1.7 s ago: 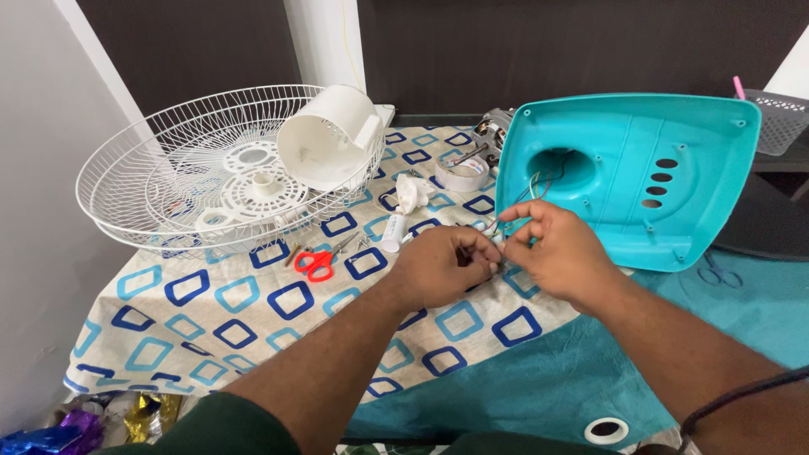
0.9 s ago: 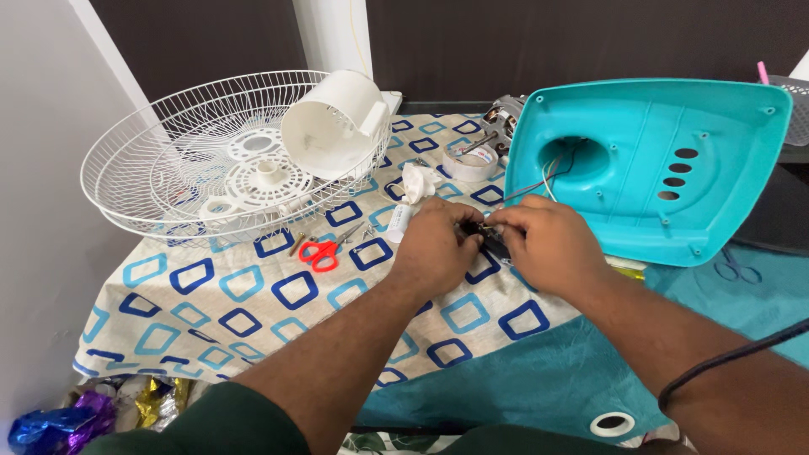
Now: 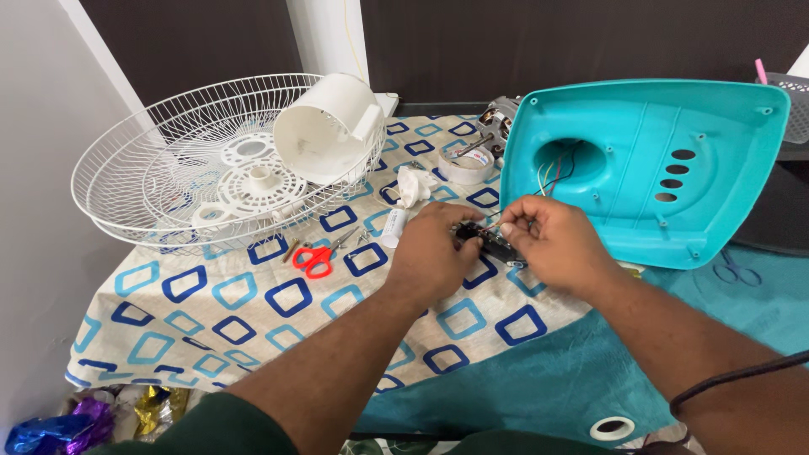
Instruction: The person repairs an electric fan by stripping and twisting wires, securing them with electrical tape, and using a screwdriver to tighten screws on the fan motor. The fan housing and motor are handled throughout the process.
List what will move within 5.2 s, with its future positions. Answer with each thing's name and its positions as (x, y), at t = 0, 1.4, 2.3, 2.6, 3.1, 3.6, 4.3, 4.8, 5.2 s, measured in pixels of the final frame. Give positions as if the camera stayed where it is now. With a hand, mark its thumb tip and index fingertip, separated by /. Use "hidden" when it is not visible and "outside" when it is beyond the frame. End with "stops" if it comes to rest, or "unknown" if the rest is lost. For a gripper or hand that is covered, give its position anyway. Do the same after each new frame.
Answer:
black switch block with white buttons: (490, 241) (481, 235) (505, 243) (479, 231) (289, 246) (366, 209) (367, 200) stops
yellow-handled screwdriver: (631, 270) (631, 270) (631, 270) (631, 270) (631, 270) (631, 270) (631, 270) (631, 270) (610, 264)
bunch of coloured wires: (546, 185) (550, 183) (551, 183) (559, 184) (562, 184) (562, 186) (561, 187) (555, 195) (555, 195)
left hand: (480, 243)/(479, 218) (483, 244)/(477, 232) (488, 266)/(479, 253) (459, 257)/(451, 243) (282, 279)/(277, 272) (361, 237)/(367, 216) (367, 239)/(358, 230) (438, 254)/(435, 245) (518, 272)/(508, 237)
right hand: (500, 230)/(500, 228) (493, 238)/(490, 228) (541, 212)/(543, 208) (528, 216)/(533, 219) (514, 227)/(526, 230) (511, 233)/(524, 240) (519, 226)/(529, 235) (577, 242)/(589, 228) (585, 272)/(581, 254)

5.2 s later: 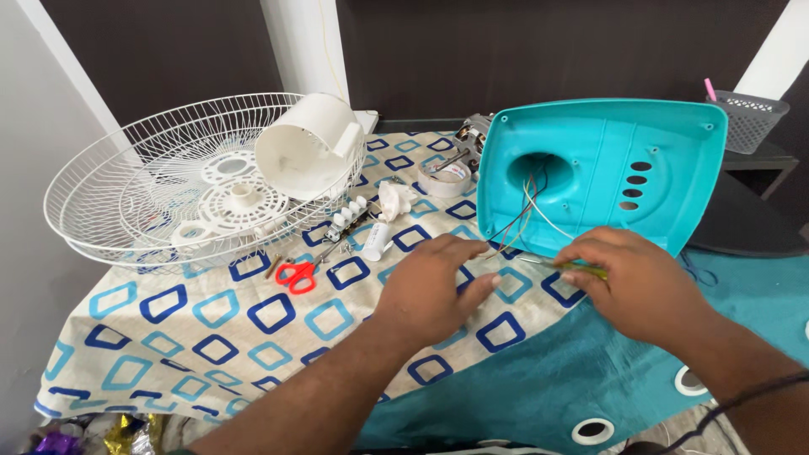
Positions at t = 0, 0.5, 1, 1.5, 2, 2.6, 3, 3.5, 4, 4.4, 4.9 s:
yellow-handled screwdriver: (582, 269) (481, 290) (327, 243) (343, 250) (339, 256) stops
strip of clear tape: hidden hidden hidden hidden hidden hidden hidden (701, 94) (777, 196) (653, 294) (601, 249)
left hand: (497, 280)/(486, 247) (438, 269)/(443, 271) (295, 257)/(292, 253) (322, 266)/(318, 260) (455, 164)/(448, 166) (515, 182)/(496, 179) (508, 185)/(492, 181) (498, 193)/(483, 190) (489, 185)/(468, 172) (542, 228)/(501, 209) (522, 213)/(531, 230)
right hand: (560, 278)/(555, 261) (496, 294)/(496, 259) (503, 258)/(516, 203) (514, 255)/(524, 217) (692, 104)/(696, 114) (698, 88)/(700, 101) (691, 90)/(688, 102) (725, 81)/(715, 90) (759, 184)/(745, 185) (629, 264)/(619, 274) (587, 243)/(579, 249)

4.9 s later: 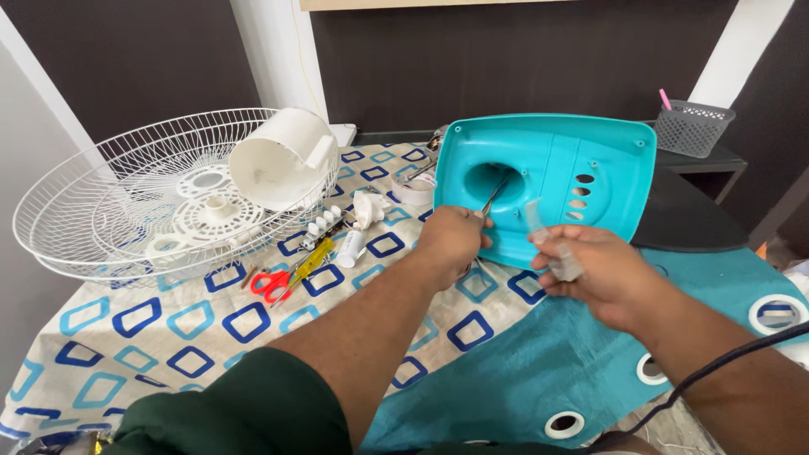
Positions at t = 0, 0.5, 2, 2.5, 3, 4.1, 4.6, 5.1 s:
small blue scissors: (644, 262) (644, 262) (644, 262) (637, 269) (719, 263) (452, 279) (458, 286) (450, 289)
strip of clear tape: (554, 244) (512, 233) (415, 235) (398, 253) (414, 254) (385, 268) (416, 258) (416, 299)
bunch of coloured wires: (488, 206) (486, 210) (473, 226) stops
left hand: (481, 212)/(491, 228) (482, 219)/(483, 229) (441, 221)/(437, 220) (419, 254)/(417, 246) (429, 253)/(436, 250) (426, 246)/(431, 247) (395, 250)/(379, 235) (416, 263)/(418, 269)
right hand: (541, 238)/(535, 245) (513, 222)/(506, 234) (655, 231)/(673, 221) (633, 285)/(649, 277) (705, 261)/(707, 263) (478, 254)/(457, 272) (472, 290)/(456, 286) (442, 313)/(447, 296)

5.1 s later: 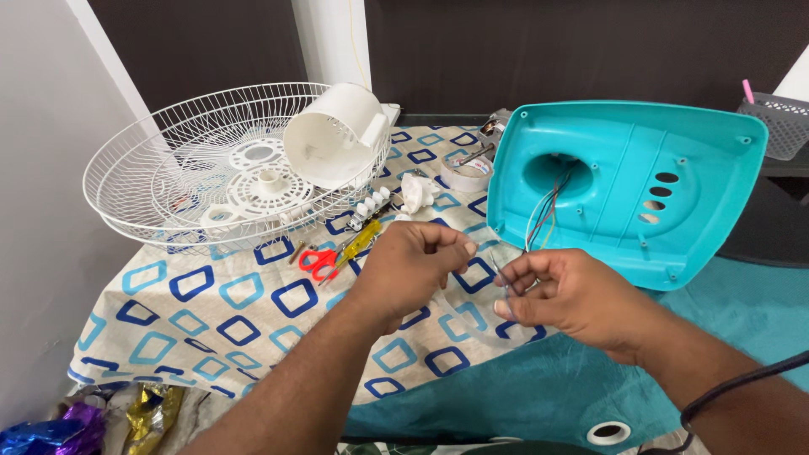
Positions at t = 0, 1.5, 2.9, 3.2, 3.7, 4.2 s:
small blue scissors: (504, 281) (486, 309) (483, 289) (463, 262) (435, 243) (436, 243)
strip of clear tape: (470, 288) (432, 330) (398, 253) (341, 293) hidden hidden
left hand: (473, 250)/(474, 257) (466, 285)/(469, 293) (395, 234)/(405, 238) (329, 239)/(324, 241) (323, 264)/(329, 263) (322, 278)/(333, 271)
right hand: (497, 305)/(500, 288) (478, 315)/(491, 337) (490, 296)/(503, 296) (470, 279)/(477, 264) (462, 254)/(460, 248) (450, 280)/(459, 260)

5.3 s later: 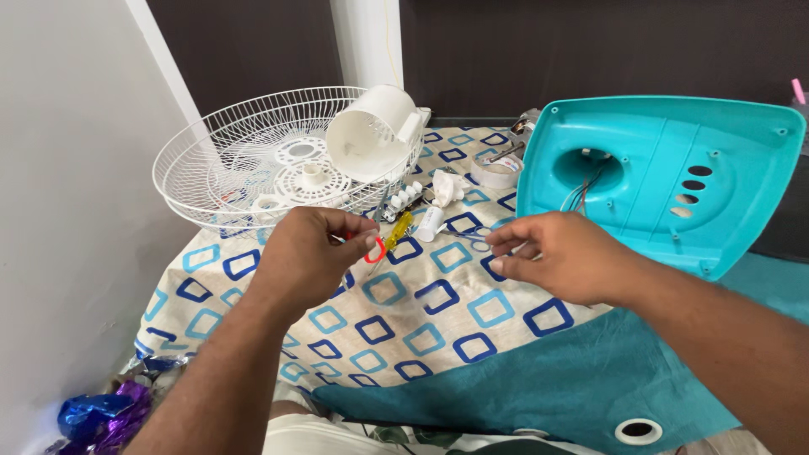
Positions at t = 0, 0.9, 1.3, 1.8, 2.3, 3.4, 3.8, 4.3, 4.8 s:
red-handled scissors: (374, 240) (548, 243) (553, 227) (545, 266) (526, 271) (547, 275) (503, 302) (510, 287) (508, 276)
strip of clear tape: (377, 278) (506, 309) (508, 306) (467, 265) (484, 275) (469, 234) (481, 241) (514, 249) (480, 273)
left hand: (369, 242)/(370, 235) (528, 262)/(531, 263) (508, 250)/(510, 247) (447, 202)/(457, 231) (483, 215)/(487, 226) (446, 220)/(448, 228) (457, 226)/(450, 237) (472, 240)/(467, 246) (466, 233)/(462, 237)
right hand: (491, 270)/(489, 244) (553, 242)/(526, 243) (556, 228)/(534, 236) (529, 267)/(523, 271) (497, 288)/(502, 280) (522, 272)/(514, 291) (482, 299)/(480, 329) (493, 281)/(486, 311) (487, 273)/(494, 300)

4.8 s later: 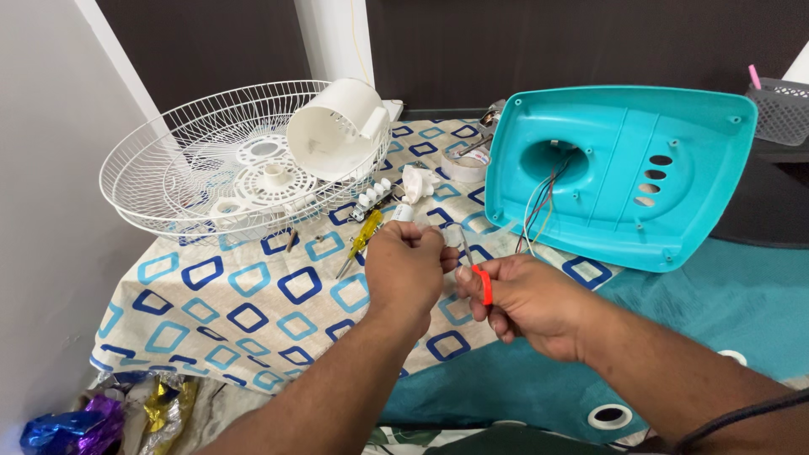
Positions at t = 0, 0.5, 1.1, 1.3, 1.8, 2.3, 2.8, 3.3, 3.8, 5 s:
red-handled scissors: (478, 276) (485, 272) (502, 276) (506, 269) (503, 263) (500, 244) (516, 228) (545, 229) (552, 238) (759, 253)
strip of clear tape: (453, 272) (448, 266) (429, 226) (414, 215) (418, 221) (461, 268) (474, 225) (505, 244) (521, 241) hidden
left hand: (437, 231)/(434, 235) (431, 232)/(427, 236) (442, 214)/(469, 227) (427, 208)/(442, 225) (442, 209)/(456, 230) (418, 196)/(476, 220) (468, 215)/(459, 221) (492, 227)/(491, 231) (499, 249)/(509, 225) (447, 149)/(445, 135)
right hand: (460, 271)/(468, 298) (468, 266)/(472, 297) (487, 263)/(492, 293) (490, 262)/(491, 287) (486, 243)/(480, 264) (490, 231)/(467, 238) (499, 221)/(493, 231) (523, 234)/(522, 241) (532, 242)/(533, 250) (721, 266)/(773, 277)

